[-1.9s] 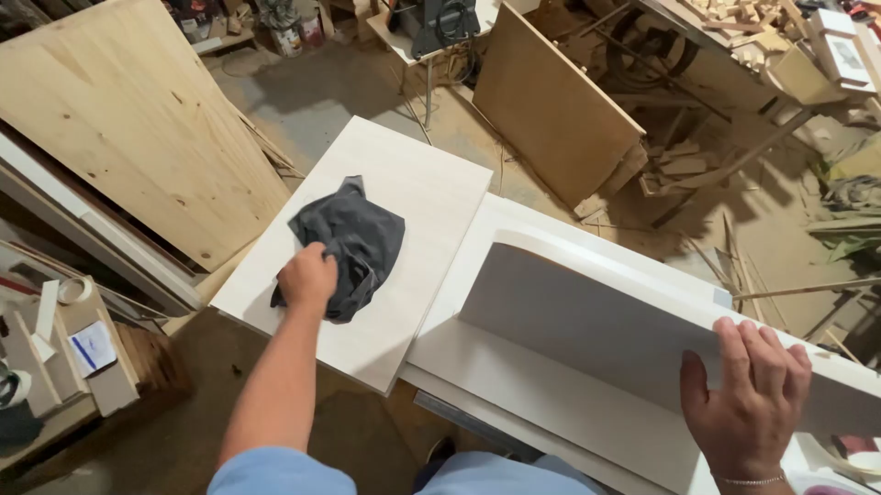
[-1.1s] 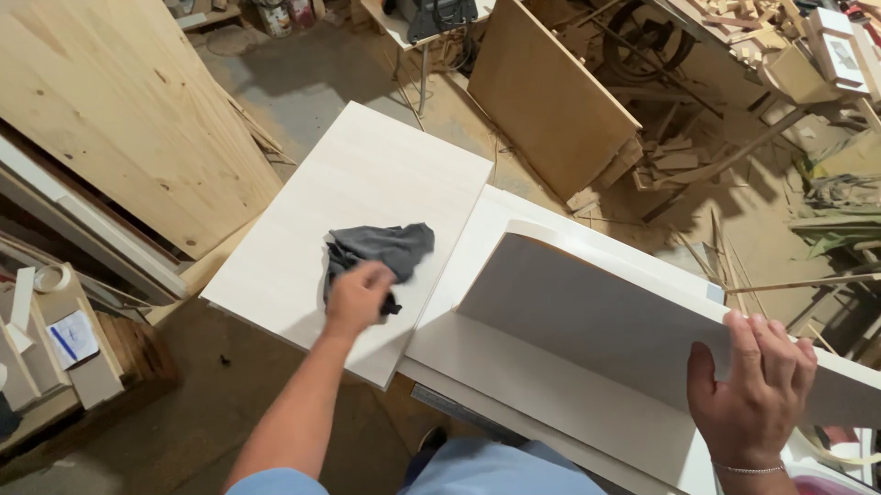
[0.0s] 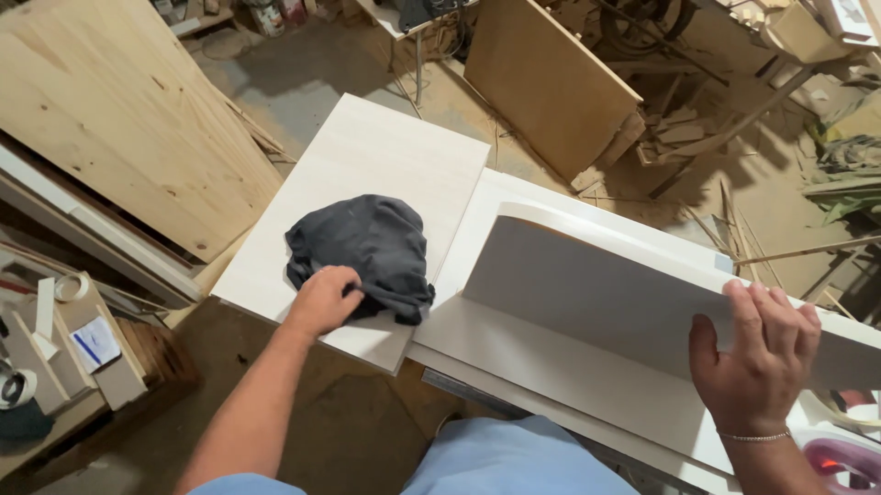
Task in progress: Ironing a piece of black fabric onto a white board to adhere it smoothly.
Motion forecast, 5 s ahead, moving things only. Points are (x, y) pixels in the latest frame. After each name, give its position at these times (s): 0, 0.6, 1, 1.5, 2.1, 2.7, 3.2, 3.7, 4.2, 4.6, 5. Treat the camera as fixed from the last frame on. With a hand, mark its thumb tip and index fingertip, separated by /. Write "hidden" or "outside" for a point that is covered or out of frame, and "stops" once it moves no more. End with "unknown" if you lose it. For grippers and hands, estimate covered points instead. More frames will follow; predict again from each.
black fabric: (363, 253) (350, 263) (431, 127) (599, 140) (483, 108) (355, 232) (364, 228) (363, 229) (335, 228) (369, 201) (378, 239)
white board with rounded corners: (640, 302) (654, 313) (686, 327) (681, 318) (690, 321) (618, 289) (622, 302) (616, 292) (618, 292) (612, 291) (619, 287)
left hand: (356, 292)/(355, 293) (380, 162)/(354, 157) outside (711, 169)/(673, 181) outside (241, 305)/(240, 311) (293, 303)/(294, 298) (284, 238)/(283, 241) (172, 249)/(172, 248) (355, 270)/(354, 262) (397, 337)/(407, 337)
right hand: (703, 313)/(733, 284) (691, 313)/(720, 280) (689, 316)/(718, 284) (678, 321)/(723, 284) (673, 320)/(713, 282) (684, 317)/(722, 285) (685, 316)/(719, 289) (687, 311)/(723, 283) (701, 310)/(729, 281) (699, 311)/(731, 278) (706, 309)/(738, 276)

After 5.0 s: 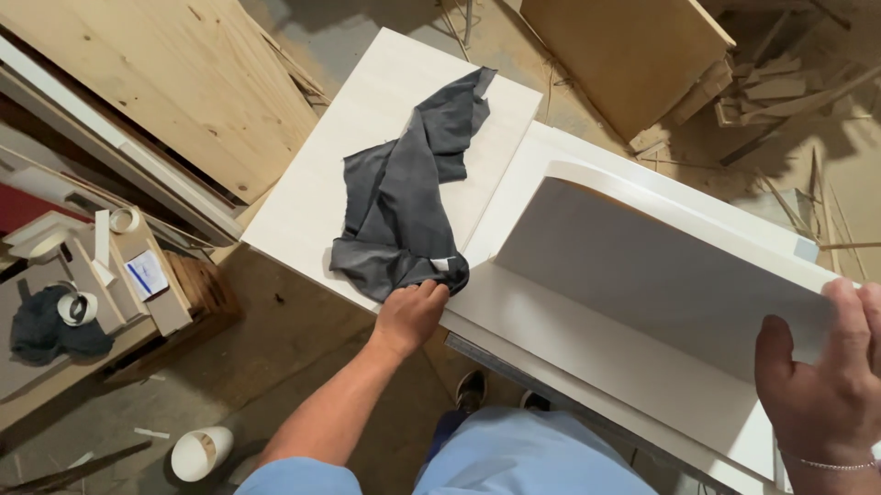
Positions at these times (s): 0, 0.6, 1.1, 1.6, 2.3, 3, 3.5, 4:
black fabric: (406, 199) (385, 176) (273, 148) (343, 150) (699, 291) (713, 312) (665, 287) (693, 298)
white board with rounded corners: (677, 279) (708, 293) (722, 299) (725, 310) (747, 338) (752, 343) (696, 299) (698, 303)
left hand: (421, 304)/(431, 305) (267, 243)/(256, 203) (234, 44)/outside outside (711, 243)/(690, 214) (710, 276)/(688, 221) (533, 123)/(527, 114) (512, 198)/(503, 208)
right hand: (786, 317)/(841, 284) (760, 311)/(818, 278) (767, 299)/(818, 268) (751, 305)/(811, 273) (813, 323)/(846, 316) outside outside outside

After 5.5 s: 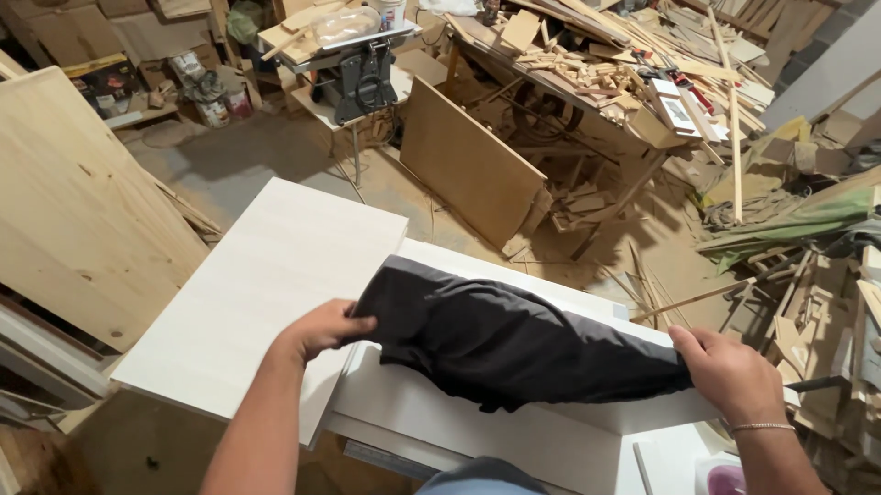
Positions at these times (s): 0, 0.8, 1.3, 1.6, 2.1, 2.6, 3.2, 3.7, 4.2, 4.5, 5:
black fabric: (509, 341) (498, 340) (495, 339) (494, 335) (526, 333) (537, 346) (531, 341) (525, 350) (520, 352) (519, 360) (524, 364)
white board with rounded corners: (551, 357) (537, 364) (523, 351) (527, 345) (531, 348) (531, 348) (535, 350) (523, 342) (520, 347) (529, 348) (529, 354)
left hand: (382, 324)/(362, 331) (384, 301)/(382, 287) (388, 289)/(381, 285) (392, 276)/(374, 277) (394, 260)/(382, 251) (392, 267)/(397, 265) (390, 258)/(388, 256) (394, 244)/(389, 255) (391, 229)/(370, 255) (394, 241)/(386, 233) (397, 280)/(390, 271)
right hand: (677, 329)/(677, 338) (676, 330)/(678, 336) (677, 334)/(691, 358) (694, 324)/(686, 321) (779, 334)/(785, 332) (806, 351)/(825, 354) (793, 378)/(795, 364) (745, 368)/(730, 352) (744, 364)/(731, 351) (744, 365)/(732, 351) (745, 375)/(734, 353)

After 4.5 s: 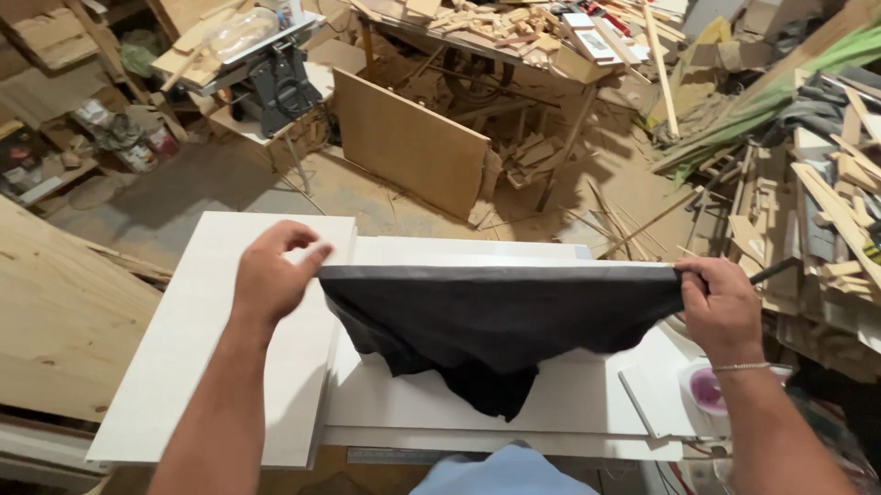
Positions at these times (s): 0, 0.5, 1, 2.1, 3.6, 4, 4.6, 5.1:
black fabric: (489, 327) (488, 332) (491, 318) (574, 321) (560, 330) (534, 327) (523, 334) (497, 331)
white board with rounded corners: (496, 313) (499, 318) (487, 310) (516, 326) (510, 322) (501, 316) (514, 317) (513, 318)
left hand: (326, 247)/(317, 242) (341, 285)/(332, 279) (330, 280)/(325, 279) (608, 289)/(576, 288) (588, 293)/(579, 277) (535, 293)/(535, 281) (549, 292)/(549, 276) (378, 282)/(380, 270)
right hand: (691, 276)/(678, 265) (696, 285)/(683, 266) (696, 289)/(689, 275) (731, 287)/(718, 288) (696, 295)/(701, 281) (707, 299)/(713, 284) (598, 330)/(618, 268) (602, 324)/(620, 271)

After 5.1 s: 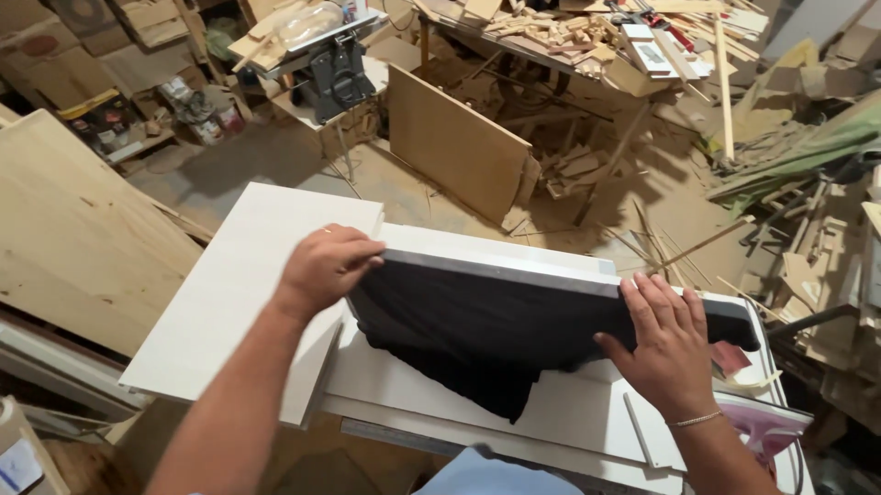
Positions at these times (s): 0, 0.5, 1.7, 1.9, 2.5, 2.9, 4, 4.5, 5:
black fabric: (489, 323) (476, 316) (460, 315) (459, 314) (460, 314) (477, 309) (466, 300) stops
white board with rounded corners: (516, 319) (496, 313) (481, 311) (481, 312) (483, 311) (491, 305) (489, 299) stops
left hand: (380, 258)/(384, 248) (338, 257)/(336, 252) (331, 243)/(337, 234) (332, 243)/(338, 230) (339, 245)/(345, 231) (345, 255)/(343, 251) (340, 249)/(339, 245) stops
right hand: (600, 334)/(624, 282) (601, 340)/(625, 284) (599, 337)/(623, 280) (600, 337)/(623, 279) (600, 325)/(619, 280) (685, 316)/(690, 305) (613, 312)/(627, 277) (726, 306)/(718, 289) (628, 315)/(659, 269)

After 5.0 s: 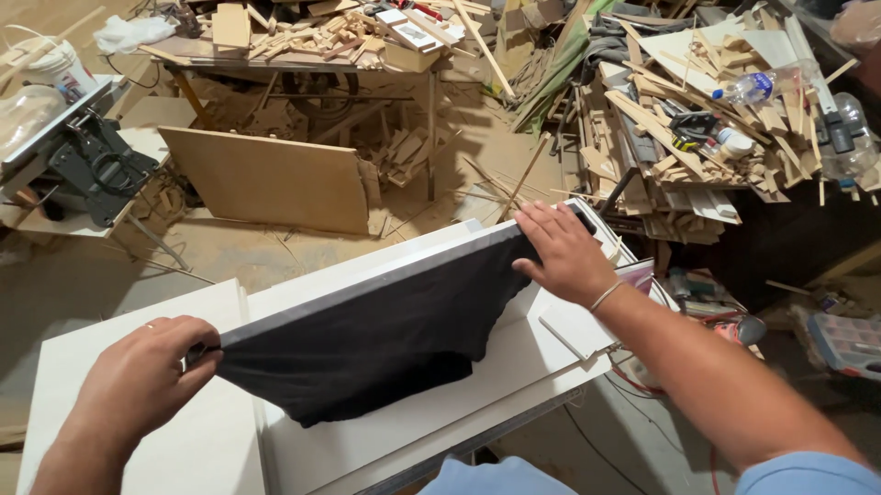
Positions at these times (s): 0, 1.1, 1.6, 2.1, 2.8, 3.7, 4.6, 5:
black fabric: (379, 330) (439, 319) (454, 313) (471, 301) (475, 303) (472, 302) (442, 312) (426, 319)
white board with rounded corners: (396, 316) (436, 316) (452, 306) (464, 299) (468, 298) (466, 298) (446, 304) (436, 309)
left hand: (210, 359)/(208, 357) (481, 256)/(471, 242) (487, 254)/(474, 227) (527, 239)/(512, 228) (525, 237)/(511, 228) (525, 238)/(511, 229) (458, 262)/(446, 251) (397, 286)/(385, 273)
right hand: (512, 263)/(514, 213) (565, 227)/(556, 206) (566, 222)/(567, 216) (567, 221)/(571, 215) (569, 216)/(572, 206) (570, 217)/(573, 207) (536, 241)/(531, 213) (539, 242)/(532, 215)

